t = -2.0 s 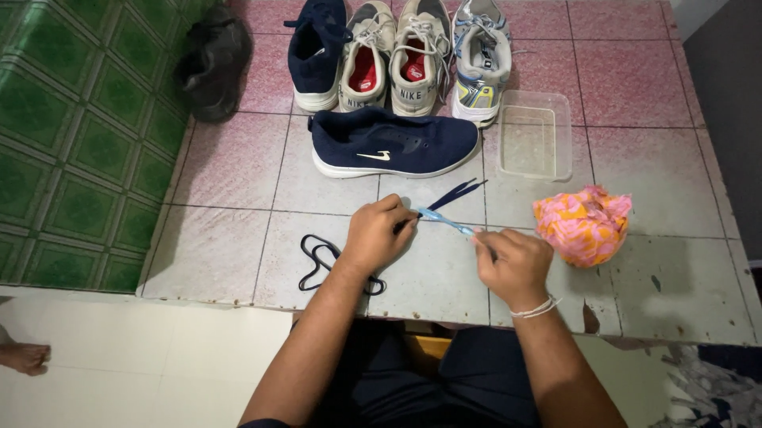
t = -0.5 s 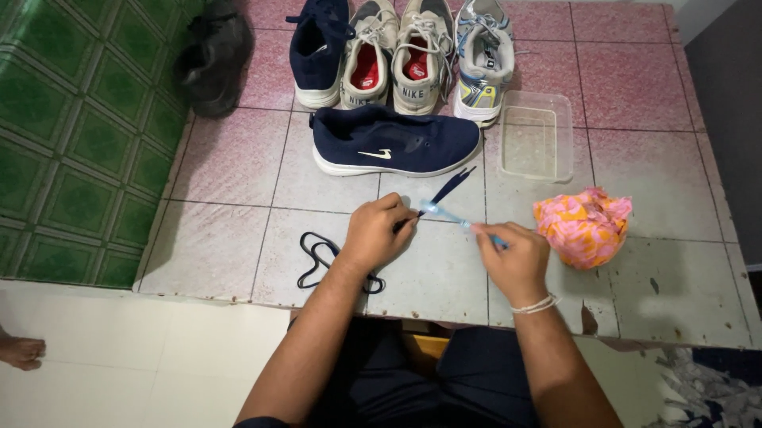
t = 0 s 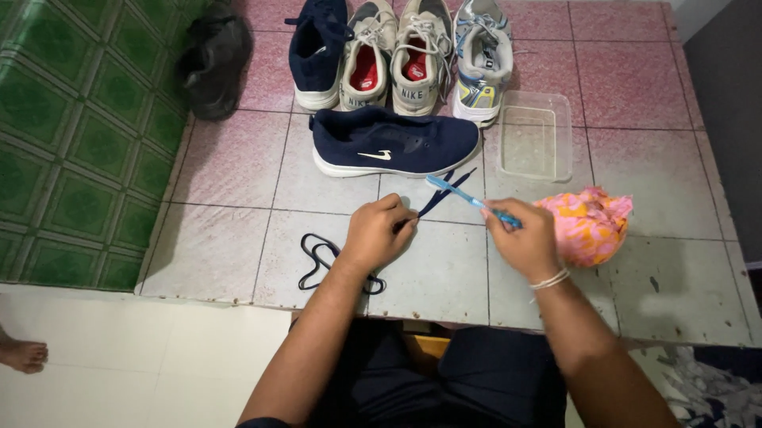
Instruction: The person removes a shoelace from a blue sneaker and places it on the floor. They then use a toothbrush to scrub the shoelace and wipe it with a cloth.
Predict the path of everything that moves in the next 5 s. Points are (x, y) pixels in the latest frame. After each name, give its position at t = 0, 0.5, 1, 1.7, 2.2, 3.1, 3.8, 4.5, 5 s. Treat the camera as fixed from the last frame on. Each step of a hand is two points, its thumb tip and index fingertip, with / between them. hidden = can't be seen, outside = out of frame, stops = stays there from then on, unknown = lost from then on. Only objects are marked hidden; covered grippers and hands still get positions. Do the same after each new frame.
blue toothbrush: (474, 202) (472, 211) (465, 219) (471, 220) (477, 208) (492, 199) (495, 196) (494, 194) (483, 204)
right hand: (486, 213)/(486, 208) (487, 213)/(488, 219) (476, 219)/(481, 225) (482, 220)/(484, 223) (490, 212)/(492, 214) (507, 208)/(505, 210) (509, 204)/(510, 209) (507, 201)/(510, 206) (496, 207)/(499, 214)

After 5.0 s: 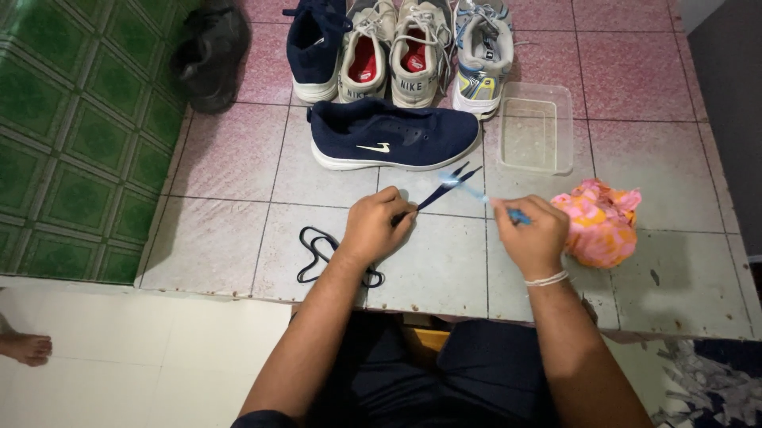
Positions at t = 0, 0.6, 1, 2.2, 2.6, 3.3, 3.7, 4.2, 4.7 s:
blue toothbrush: (485, 199) (485, 194) (488, 191) (493, 201) (486, 221) (531, 229) (514, 223) stops
pink and orange patterned cloth: (598, 222) (598, 222) (598, 222) (598, 222) (598, 222) (598, 222) (598, 222) (588, 213) (576, 236)
right hand: (498, 201)/(500, 208) (499, 198)/(502, 205) (501, 197)/(504, 204) (505, 204)/(507, 211) (505, 213)/(508, 220) (540, 258)/(538, 248) (496, 247)/(510, 227) (579, 228)/(598, 216) (634, 233)/(620, 217)

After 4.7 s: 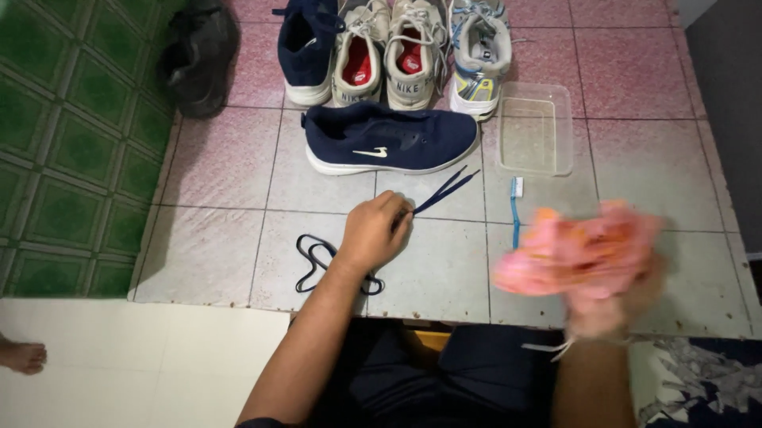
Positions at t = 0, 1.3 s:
pink and orange patterned cloth: (581, 251) (456, 266)
navy shoelace: (419, 208) (372, 235)
left hand: (406, 217)/(407, 212) (404, 184)/(403, 182)
right hand: (637, 239)/(622, 223) (475, 261)/(474, 236)

